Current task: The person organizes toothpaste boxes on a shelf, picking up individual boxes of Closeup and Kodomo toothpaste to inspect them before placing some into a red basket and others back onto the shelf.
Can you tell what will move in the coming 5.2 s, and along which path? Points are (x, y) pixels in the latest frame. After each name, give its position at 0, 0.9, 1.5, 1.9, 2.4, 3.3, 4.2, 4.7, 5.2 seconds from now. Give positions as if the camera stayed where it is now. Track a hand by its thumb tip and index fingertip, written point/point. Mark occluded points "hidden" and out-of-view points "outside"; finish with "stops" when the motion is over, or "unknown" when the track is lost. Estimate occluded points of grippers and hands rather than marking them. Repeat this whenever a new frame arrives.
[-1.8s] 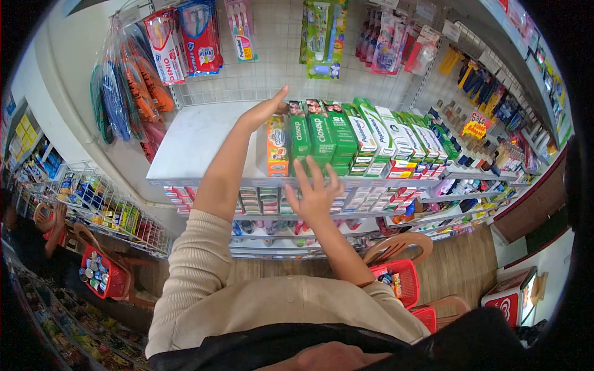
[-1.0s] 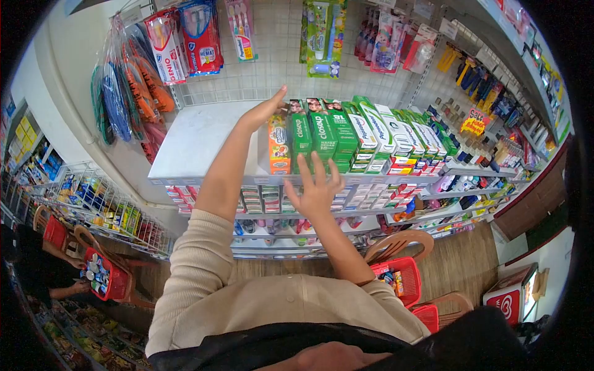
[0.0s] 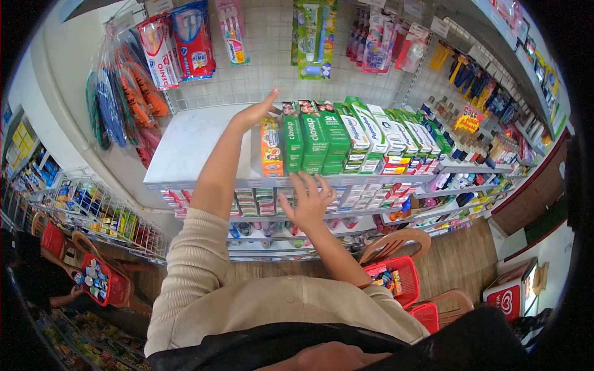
left hand: (278, 88)/(278, 106) (274, 83)/(279, 108) (279, 100)/(278, 112) (277, 103)/(281, 112) (275, 102)/(283, 111) (276, 102)/(280, 110) (276, 101)/(280, 109) (262, 90)/(264, 97) (267, 170)/(256, 149)
right hand: (284, 191)/(293, 173) (284, 151)/(291, 132) (289, 150)/(289, 136) (287, 160)/(290, 148) (290, 183)/(293, 174) (290, 186)/(293, 169) (281, 183)/(290, 158) (276, 200)/(285, 177) (267, 202)/(279, 176)

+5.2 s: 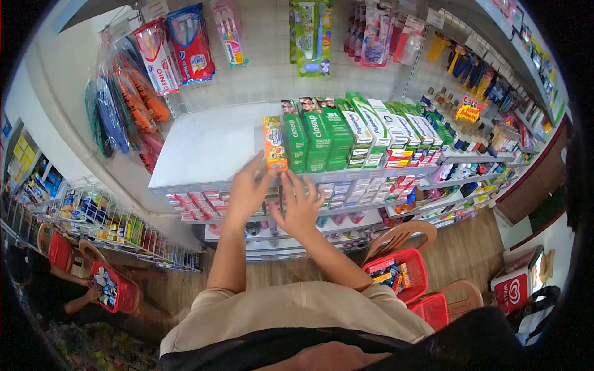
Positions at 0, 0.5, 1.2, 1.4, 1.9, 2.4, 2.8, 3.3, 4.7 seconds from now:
orange Kodomo toothpaste box: (274, 141) (275, 140) (274, 142) (275, 143) (278, 143) (277, 156) stops
yellow-orange Kodomo toothpaste box: hidden hidden hidden hidden (379, 279) (379, 279) (379, 279) (379, 279) (374, 291)
left hand: (272, 169)/(260, 148) (276, 166)/(269, 142) (274, 168)/(272, 144) (275, 167)/(274, 143) (274, 165)/(273, 144) (265, 193)/(256, 181) (328, 299)/(325, 293) (341, 330)/(336, 327) (383, 290)/(378, 289)
right hand: (273, 201)/(284, 174) (273, 198)/(287, 171) (271, 198)/(287, 169) (274, 201)/(286, 173) (310, 266)/(316, 249) (347, 295)/(353, 284) (381, 306)/(381, 304) (402, 301)/(402, 302) (388, 292)/(381, 296)

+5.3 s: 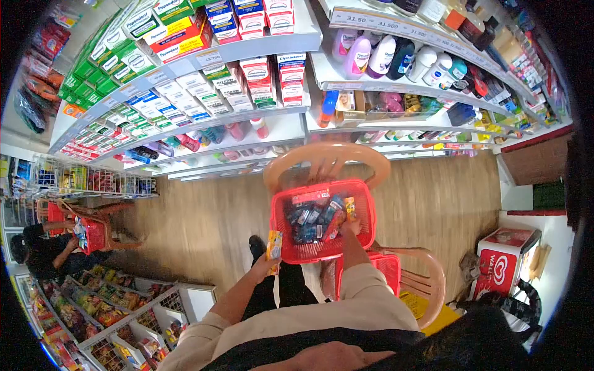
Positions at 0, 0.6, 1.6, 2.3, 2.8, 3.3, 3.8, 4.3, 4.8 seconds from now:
yellow-orange Kodomo toothpaste box: (274, 250) (273, 249) (223, 232) (165, 244) (135, 215) (94, 199) (81, 195) (72, 192) (78, 200)
orange Kodomo toothpaste box: (350, 211) (347, 211) (282, 238) (185, 287) (120, 265) (76, 222) (44, 198) (60, 195) (66, 214)
left hand: (281, 256)/(279, 253) (275, 251)/(277, 252) (233, 242)/(237, 236) (172, 262)/(181, 237) (132, 235)/(148, 213) (88, 208)/(97, 193) (72, 199)/(79, 187) (62, 200)/(72, 186) (68, 216)/(81, 200)
right hand: (347, 218)/(354, 219) (339, 219)/(355, 216) (294, 221)/(296, 212) (207, 288)/(210, 269) (165, 283)/(145, 268) (114, 238)/(94, 227) (75, 205)/(58, 198) (76, 181)/(77, 158) (79, 189)/(77, 170)

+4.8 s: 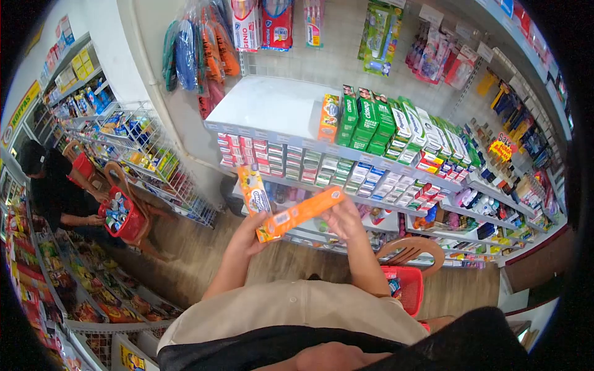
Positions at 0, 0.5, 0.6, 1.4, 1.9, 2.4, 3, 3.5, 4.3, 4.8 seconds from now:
yellow-orange Kodomo toothpaste box: (256, 199) (269, 185) (258, 168) (304, 90) (302, 98) (303, 98) (288, 113) (312, 163) (303, 93) (334, 95)
orange Kodomo toothpaste box: (303, 211) (295, 196) (286, 174) (328, 107) stops
left hand: (258, 210)/(275, 204) (286, 205)/(292, 191) (286, 182)/(284, 168) (325, 106)/(315, 99) (324, 111)/(315, 103) (325, 112)/(314, 102) (270, 103)/(291, 101) (303, 143)/(317, 145) (299, 120)/(276, 101) (339, 113)/(320, 97)
right hand: (337, 202)/(328, 184) (329, 184)/(328, 159) (325, 191)/(329, 164) (336, 131)/(333, 115) (337, 130)/(334, 115) (341, 128)/(337, 114) (335, 128)/(337, 115) (338, 154)/(328, 124) (380, 134)/(385, 115) (394, 153)/(395, 140)

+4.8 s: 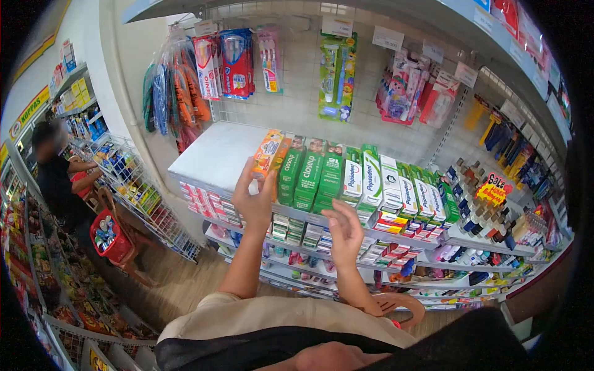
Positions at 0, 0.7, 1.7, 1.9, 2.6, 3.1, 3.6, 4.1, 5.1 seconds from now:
left hand: (272, 172)/(251, 156) (275, 177)/(259, 159) (274, 177)/(250, 155) (274, 177)/(251, 154) (274, 172)/(255, 154) (274, 186)/(252, 158) (275, 189)/(256, 159) stops
right hand: (331, 217)/(334, 202) (341, 220)/(343, 206) (336, 222)/(339, 210) (335, 223)/(338, 211) (333, 226)/(334, 214) (332, 227)/(334, 215) (328, 229)/(330, 217) (339, 236)/(341, 225) (341, 251)/(342, 243)

